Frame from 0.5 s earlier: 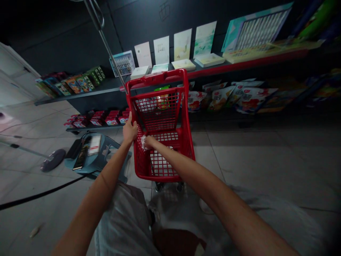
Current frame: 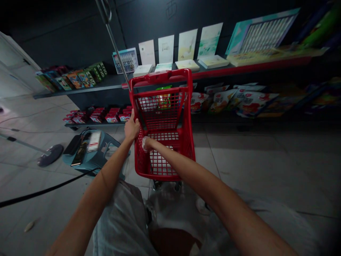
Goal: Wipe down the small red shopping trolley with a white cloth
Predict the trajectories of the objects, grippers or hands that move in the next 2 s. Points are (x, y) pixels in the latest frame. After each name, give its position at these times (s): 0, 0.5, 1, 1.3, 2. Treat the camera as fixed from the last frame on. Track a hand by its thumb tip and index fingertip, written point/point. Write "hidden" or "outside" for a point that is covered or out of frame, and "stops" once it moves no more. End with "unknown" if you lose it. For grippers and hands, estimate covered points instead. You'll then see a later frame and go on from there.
white cloth: (145, 148) (146, 155) (147, 163) (146, 161) (147, 146)
left hand: (137, 120)/(132, 109) (138, 118)/(133, 107) (139, 118)/(134, 107) (139, 118)/(134, 107) (142, 126)/(135, 110)

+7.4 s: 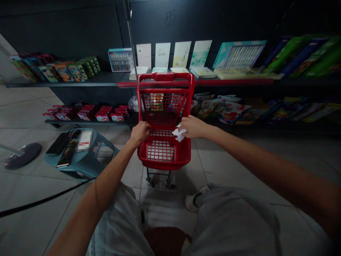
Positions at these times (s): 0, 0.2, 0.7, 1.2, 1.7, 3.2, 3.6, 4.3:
small red shopping trolley: (164, 122) (165, 121) (164, 121) (163, 121) (163, 121) (183, 122) (183, 121) (182, 117)
white cloth: (180, 133) (176, 145) (176, 149) (169, 149) (171, 132) (195, 122) (172, 132) (201, 111)
left hand: (147, 129)/(152, 129) (149, 128)/(152, 128) (173, 157)/(165, 159) (162, 154)/(156, 156) (150, 155)/(144, 159) (154, 147)/(150, 149) (157, 144)/(153, 144) (157, 139)/(152, 140)
right hand: (182, 136)/(180, 136) (176, 143)/(176, 143) (176, 148)/(176, 149) (170, 145)/(172, 148) (173, 130)/(171, 131) (197, 123)/(195, 123) (174, 133)/(173, 130) (205, 119)/(200, 110)

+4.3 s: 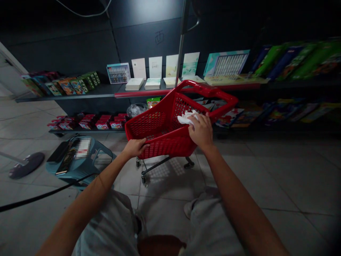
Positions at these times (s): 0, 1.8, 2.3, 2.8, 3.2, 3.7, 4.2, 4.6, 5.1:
white cloth: (187, 118) (174, 125) (174, 125) (184, 120) (160, 134) (179, 122) (150, 138) (167, 129) (164, 131)
right hand: (191, 125)/(186, 117) (178, 127)/(175, 123) (178, 127)/(175, 123) (188, 122)/(184, 118) (161, 136)/(158, 134) (182, 125)/(177, 121) (152, 144)/(148, 141) (172, 131)/(167, 128) (162, 133)/(164, 134)

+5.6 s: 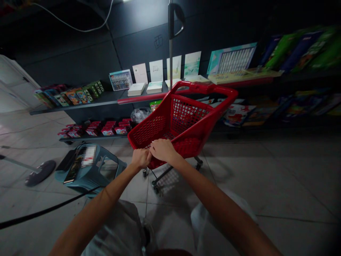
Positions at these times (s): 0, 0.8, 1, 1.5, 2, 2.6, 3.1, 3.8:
white cloth: (151, 146) (164, 137) (157, 141) (189, 120) (182, 128) (176, 133) (200, 118) (191, 135)
left hand: (152, 151)/(148, 158) (147, 147)/(144, 156) (148, 147)/(145, 155) (145, 145)/(143, 153) (157, 146)/(155, 151) (156, 145)/(154, 150) (156, 143)/(154, 149) (157, 142)/(155, 150)
right hand: (151, 147)/(154, 149) (163, 139)/(164, 140) (156, 144)/(156, 145) (194, 129)/(189, 122) (185, 133)/(182, 129) (182, 135)/(178, 129) (200, 127)/(199, 120) (186, 138)/(191, 133)

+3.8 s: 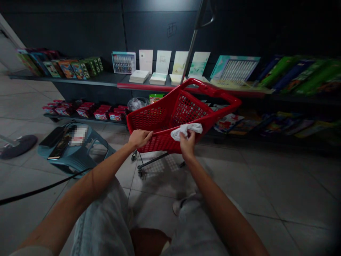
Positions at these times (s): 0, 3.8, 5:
white cloth: (185, 131) (151, 147) (186, 130)
right hand: (181, 133)/(186, 130) (151, 143)/(153, 142) (177, 136)/(187, 130)

